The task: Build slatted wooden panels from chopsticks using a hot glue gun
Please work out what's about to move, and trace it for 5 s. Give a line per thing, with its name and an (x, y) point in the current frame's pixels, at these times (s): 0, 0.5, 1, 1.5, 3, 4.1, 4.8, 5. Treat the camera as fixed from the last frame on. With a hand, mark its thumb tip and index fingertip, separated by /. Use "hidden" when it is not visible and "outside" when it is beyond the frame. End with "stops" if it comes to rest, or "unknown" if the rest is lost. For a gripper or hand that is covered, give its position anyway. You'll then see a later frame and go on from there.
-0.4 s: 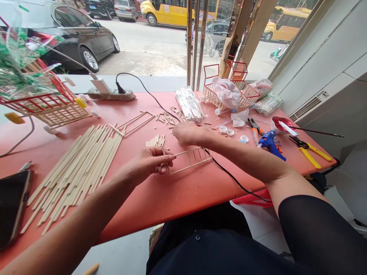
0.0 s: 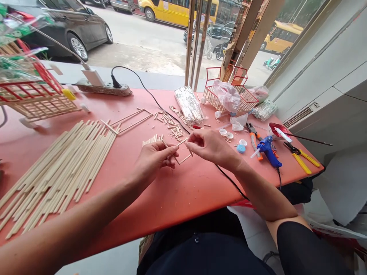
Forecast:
ladder-shaped chopstick panel: (185, 151) (180, 153) (180, 154) (179, 155) (187, 148) (192, 144) (195, 153) (199, 157)
short chopstick piece: hidden (185, 140) (186, 141) (185, 141) hidden hidden (207, 123) (218, 118)
left hand: (184, 148)/(176, 152) (181, 149)/(175, 155) (182, 151)/(175, 154) (182, 151)/(177, 156) (185, 155)/(179, 159) (188, 155)/(180, 158) (187, 153)/(181, 159) (188, 157)/(181, 163)
right hand: (189, 144)/(191, 148) (184, 146)/(186, 149) (186, 148)/(187, 150) (186, 149)/(188, 152) (189, 155)/(189, 159) (188, 155)/(186, 158) (211, 125)/(212, 129) (218, 120)/(220, 125)

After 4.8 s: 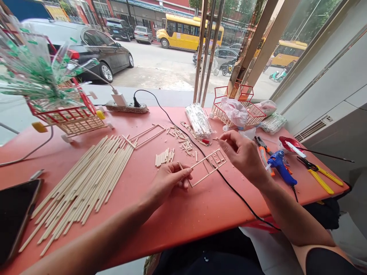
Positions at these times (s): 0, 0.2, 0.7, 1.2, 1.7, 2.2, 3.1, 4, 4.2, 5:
ladder-shaped chopstick panel: (205, 168) (208, 173) (208, 184) (203, 195) (203, 193) stops
short chopstick piece: (216, 139) (226, 134) (227, 136) (222, 155) (220, 156) (221, 154) (221, 154) (206, 168) (210, 164) (194, 156)
left hand: (197, 168)/(191, 173) (198, 172)/(191, 177) (195, 178)/(186, 184) (191, 186)/(183, 190) (191, 184)/(185, 189) (191, 178)/(183, 183) (185, 178)/(181, 183) (209, 175)/(205, 161) (214, 168)/(209, 160) (201, 154)/(193, 155)
right hand: (219, 141)/(220, 144) (226, 136)/(228, 140) (226, 137)/(227, 142) (219, 150)/(223, 158) (217, 149)/(221, 157) (217, 148)/(223, 156) (218, 146)/(222, 155) (205, 169)/(208, 171) (208, 165)/(212, 168) (283, 148)/(284, 144)

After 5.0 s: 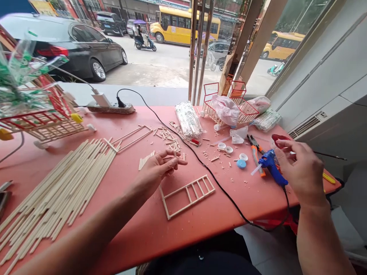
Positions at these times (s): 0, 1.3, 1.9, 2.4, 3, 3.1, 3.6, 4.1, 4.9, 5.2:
blue hot glue gun: (271, 164) (254, 144) (209, 153) stops
right hand: (272, 147)/(273, 142) (254, 150)/(240, 157) (208, 158)/(206, 170) (209, 160)/(207, 172) (207, 160)/(210, 174) stops

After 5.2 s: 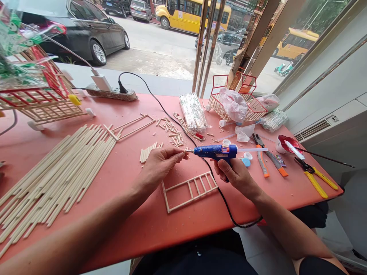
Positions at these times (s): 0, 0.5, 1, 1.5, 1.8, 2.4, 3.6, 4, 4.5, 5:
blue hot glue gun: (218, 153) (219, 153) (219, 153) (220, 153) (220, 154) (220, 154) (221, 153) (222, 153) (222, 154) (226, 152)
short chopstick piece: (185, 151) (186, 153) (186, 153) (186, 153) (186, 153) (186, 152) (180, 148) (179, 148) (190, 164) (188, 159)
left hand: (188, 153)/(189, 156) (188, 153)/(188, 156) (190, 155)/(186, 156) (189, 153)/(188, 155) (189, 154)/(189, 156) (188, 153)/(190, 157) (187, 149)/(177, 151) (184, 147)/(182, 144) (183, 151)/(185, 152) (188, 163)/(187, 171)
right hand: (217, 158)/(218, 172) (218, 158)/(219, 172) (217, 159)/(218, 172) (218, 159)/(219, 172) (218, 160)/(217, 172) (218, 159)/(219, 171) (219, 159)/(218, 170) (220, 160)/(219, 170) (221, 161)/(219, 171) (225, 160)/(220, 169)

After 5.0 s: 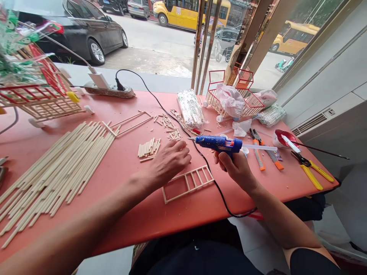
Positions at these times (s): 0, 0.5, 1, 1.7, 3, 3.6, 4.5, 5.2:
blue hot glue gun: (221, 145) (221, 142) (216, 143) (214, 144) (212, 144) (212, 144) (213, 146) (282, 153)
short chopstick piece: (185, 152) (183, 148) (183, 146) (183, 146) (183, 146) (183, 145) (182, 146) (180, 150)
left hand: (186, 157)/(185, 166) (183, 145)/(181, 147) (182, 147)/(181, 148) (182, 147)/(180, 149) (181, 146)/(180, 149) (182, 147)/(181, 149) (182, 146)/(180, 149) (185, 150)/(177, 151)
right hand: (219, 151)/(217, 162) (221, 150)/(217, 162) (218, 152)/(217, 166) (216, 153)/(217, 166) (216, 152)/(220, 167) (215, 153)/(218, 166) (215, 155)/(218, 166) (271, 157)/(281, 150)

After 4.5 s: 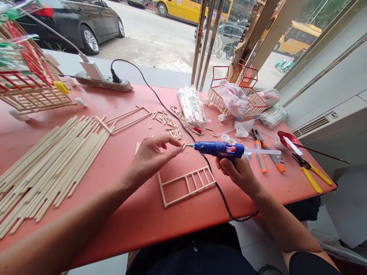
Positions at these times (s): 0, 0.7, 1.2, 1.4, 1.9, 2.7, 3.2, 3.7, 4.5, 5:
blue hot glue gun: (222, 150) (291, 159) (277, 163) (281, 167) stops
short chopstick piece: (183, 147) (180, 150) (184, 152) (186, 154) (192, 162) (186, 174) (188, 184) stops
left hand: (184, 147)/(181, 149) (187, 150)/(178, 151) (191, 154)/(184, 153) (193, 155)/(186, 156) (195, 161)/(191, 161) (199, 165)/(193, 166) (196, 167)/(185, 167) (198, 169)/(184, 169) (198, 169)/(198, 171) (173, 152)/(172, 147)
right hand: (219, 157)/(220, 168) (274, 159)/(283, 153) (267, 165)/(274, 161) (277, 159)/(282, 151) (201, 162)/(191, 163) (197, 162)/(190, 171) (194, 166)/(188, 172) (193, 166)/(188, 173) (207, 162)/(203, 162) (217, 136)/(220, 137)

